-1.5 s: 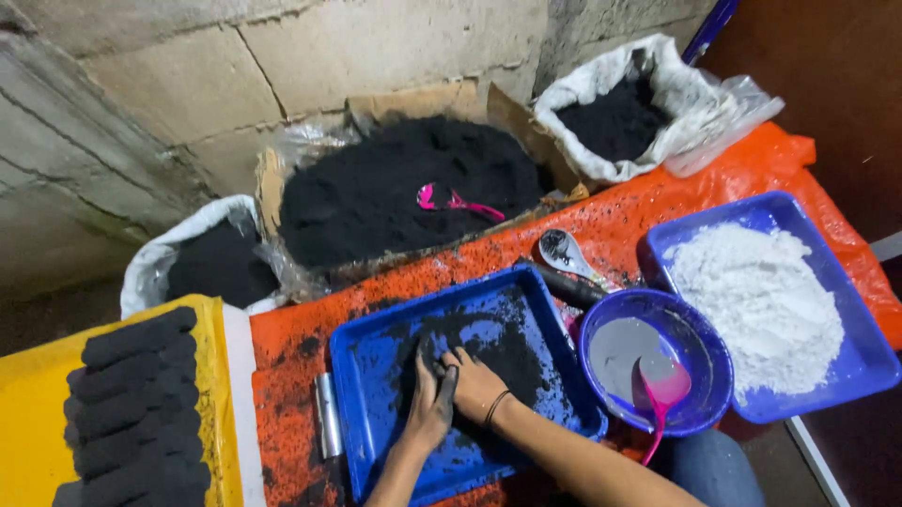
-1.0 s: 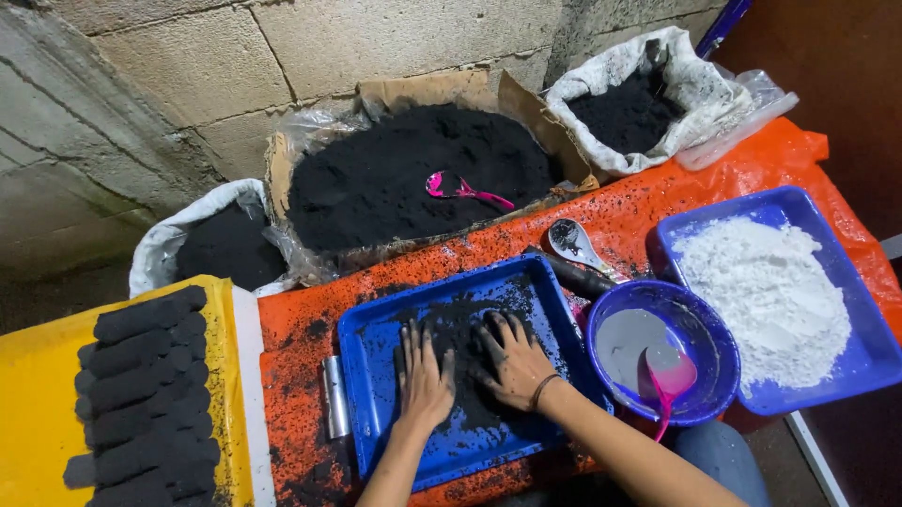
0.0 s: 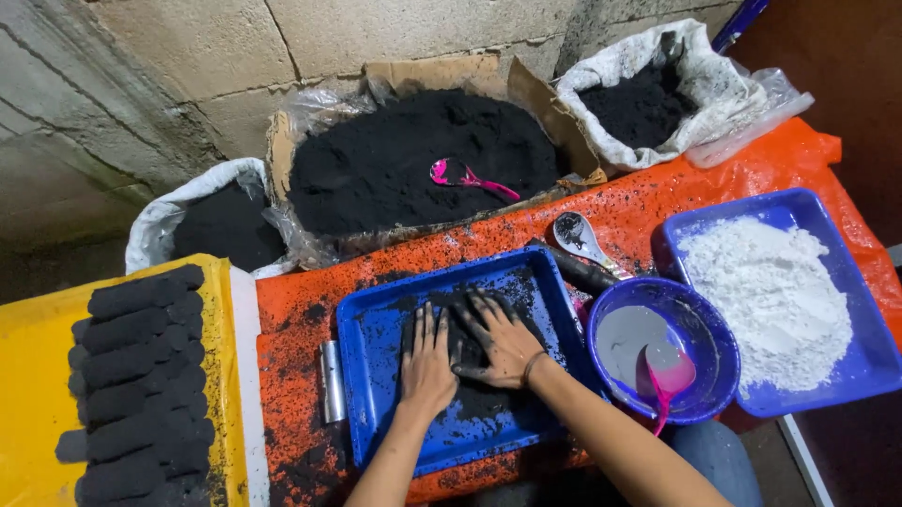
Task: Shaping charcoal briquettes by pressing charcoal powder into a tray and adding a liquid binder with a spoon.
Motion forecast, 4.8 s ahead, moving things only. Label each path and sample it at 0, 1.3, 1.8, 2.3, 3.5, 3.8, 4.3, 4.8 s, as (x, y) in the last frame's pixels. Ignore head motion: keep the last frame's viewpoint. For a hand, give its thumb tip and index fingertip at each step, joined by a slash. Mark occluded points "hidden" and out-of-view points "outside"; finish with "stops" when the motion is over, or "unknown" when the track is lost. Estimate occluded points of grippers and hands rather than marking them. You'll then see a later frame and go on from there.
left hand: (454, 357)/(445, 311) (467, 379)/(446, 345) (459, 394)/(447, 346) (457, 372)/(446, 337) (458, 347)/(447, 323) (465, 351)/(437, 322) (442, 333)/(434, 321) (480, 356)/(466, 334)
right hand: (454, 371)/(459, 312) (464, 380)/(454, 338) (473, 348)/(473, 339) (476, 349)/(486, 344) (465, 392)/(482, 316) (462, 386)/(459, 314) (460, 345)/(460, 342) (472, 400)/(469, 326)

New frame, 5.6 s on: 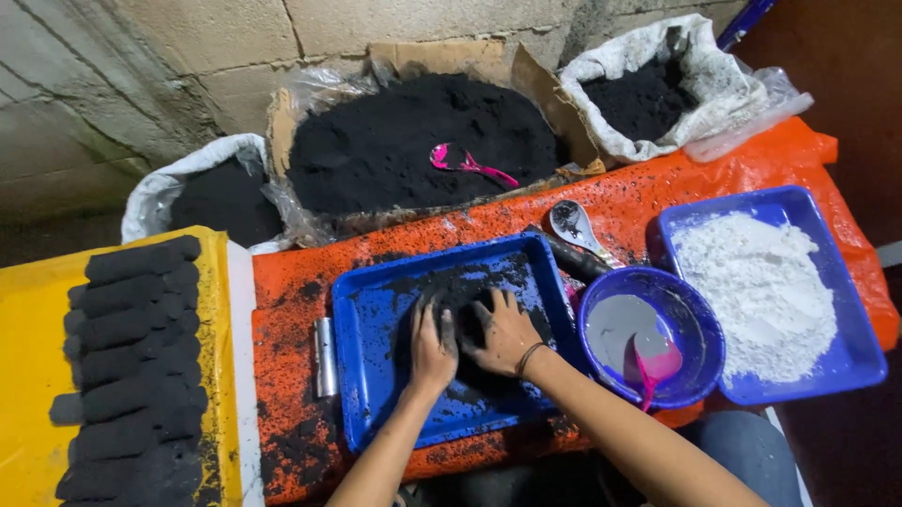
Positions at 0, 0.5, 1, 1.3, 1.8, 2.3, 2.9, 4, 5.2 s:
left hand: (448, 311)/(437, 299) (451, 303)/(426, 294) (442, 297)/(436, 292) (443, 305)/(416, 295) (433, 300)/(430, 287) (420, 293)/(418, 285) (458, 300)/(441, 283) (439, 288)/(436, 277) (461, 303)/(438, 294)
right hand: (468, 351)/(476, 308) (446, 346)/(437, 314) (464, 331)/(471, 320) (462, 345)/(482, 276) (453, 349)/(445, 327) (457, 355)/(463, 301) (437, 332)/(436, 271) (438, 377)/(448, 291) (449, 354)/(438, 312)

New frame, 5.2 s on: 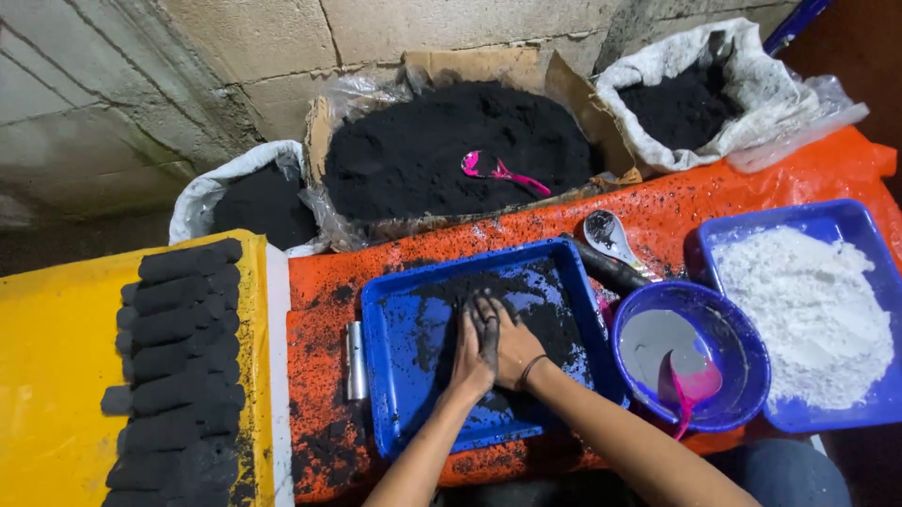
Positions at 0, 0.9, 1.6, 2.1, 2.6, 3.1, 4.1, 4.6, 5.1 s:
left hand: (494, 316)/(470, 305) (480, 330)/(463, 310) (504, 340)/(477, 297) (455, 317)/(451, 300) (476, 316)/(465, 299) (455, 304)/(464, 298) (430, 347)/(418, 335) (485, 356)/(475, 324) (467, 349)/(471, 341)
right hand: (478, 366)/(468, 323) (500, 374)/(487, 354) (497, 389)/(474, 329) (483, 364)/(478, 352) (502, 353)/(524, 297) (473, 355)/(473, 332) (507, 335)/(512, 329) (515, 350)/(512, 324) (490, 334)/(484, 305)

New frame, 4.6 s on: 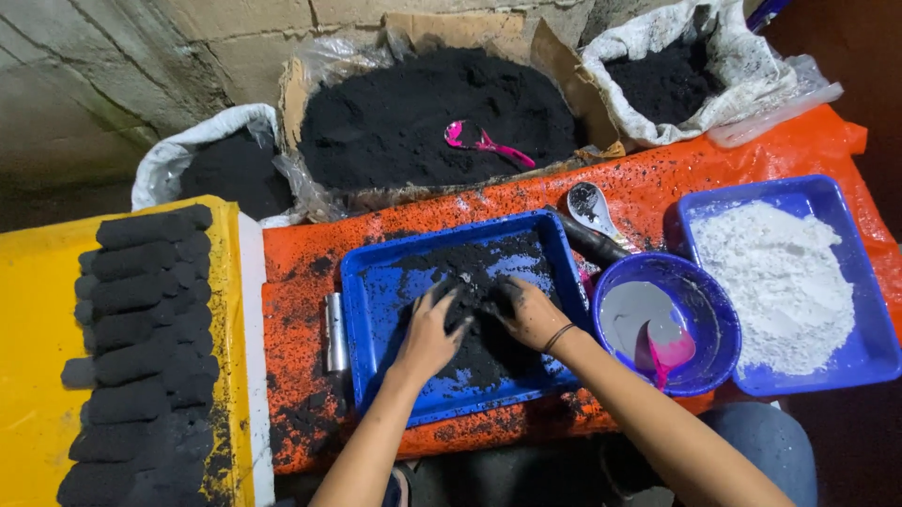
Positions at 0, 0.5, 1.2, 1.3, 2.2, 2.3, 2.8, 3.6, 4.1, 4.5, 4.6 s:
left hand: (469, 321)/(458, 290) (450, 316)/(455, 309) (460, 318)/(455, 305) (454, 320)/(451, 305) (462, 289)/(442, 272) (453, 287)/(435, 274) (447, 281)/(414, 264) (417, 269)/(414, 266) (426, 278)/(411, 266) (426, 271)/(426, 267) (423, 270)/(425, 269)
right hand: (498, 317)/(496, 290) (474, 301)/(467, 273) (501, 313)/(508, 305) (501, 319)/(505, 303) (462, 329)/(456, 320) (459, 321)/(458, 317) (485, 273)/(517, 249) (436, 317)/(426, 265) (447, 350)/(448, 322) (446, 312)/(448, 305) (444, 313)/(456, 304)

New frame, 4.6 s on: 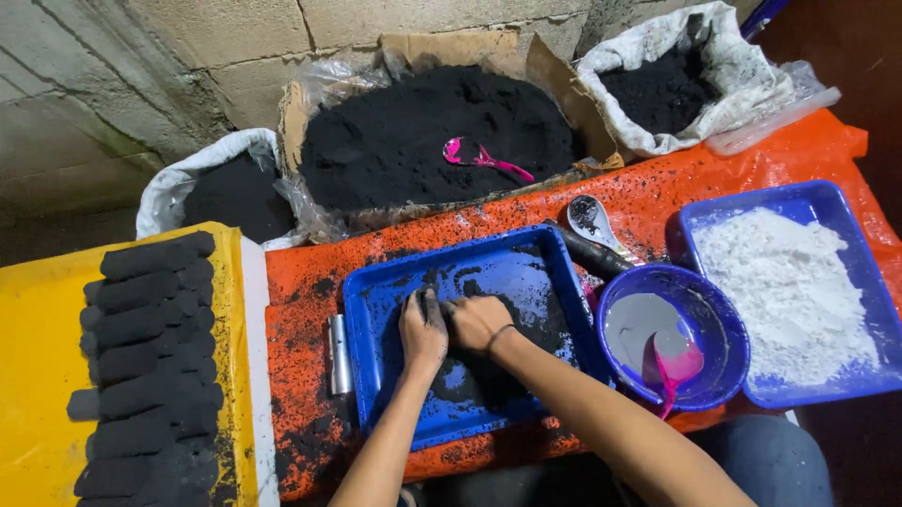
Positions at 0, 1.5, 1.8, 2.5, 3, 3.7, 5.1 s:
left hand: (426, 290)/(428, 288) (432, 293)/(427, 283) (446, 295)/(436, 285) (448, 306)/(435, 295) (429, 318)/(432, 306) (433, 332)/(424, 305) (464, 327)/(456, 308)
right hand: (448, 330)/(460, 321) (475, 335)/(472, 306) (453, 352)/(446, 305) (481, 341)/(481, 316) (505, 325)/(507, 324) (539, 298)/(537, 299) (506, 317)/(512, 318)

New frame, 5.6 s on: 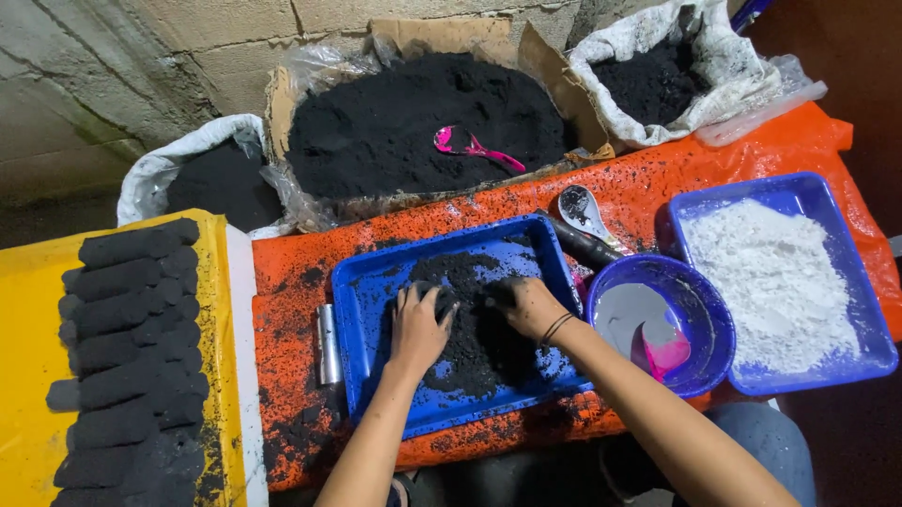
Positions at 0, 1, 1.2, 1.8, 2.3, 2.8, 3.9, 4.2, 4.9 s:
damp black charcoal mixture: (472, 321) (466, 323) (464, 327) (467, 320) (462, 334) (459, 335) (465, 319) (465, 324) (456, 320)
left hand: (450, 310)/(439, 291) (459, 300)/(445, 284) (458, 302)/(445, 280) (438, 293)/(413, 278) (435, 283)/(426, 268) (444, 294)/(431, 279) (440, 289)/(410, 275) (464, 294)/(444, 275) (457, 309)/(428, 278)
right hand: (501, 303)/(500, 298) (450, 362)/(457, 307) (455, 345)/(446, 326) (470, 364)/(502, 281) (452, 344)/(443, 313) (471, 334)/(477, 300) (461, 332)/(500, 264) (454, 318)/(459, 252) (443, 334)/(448, 278)

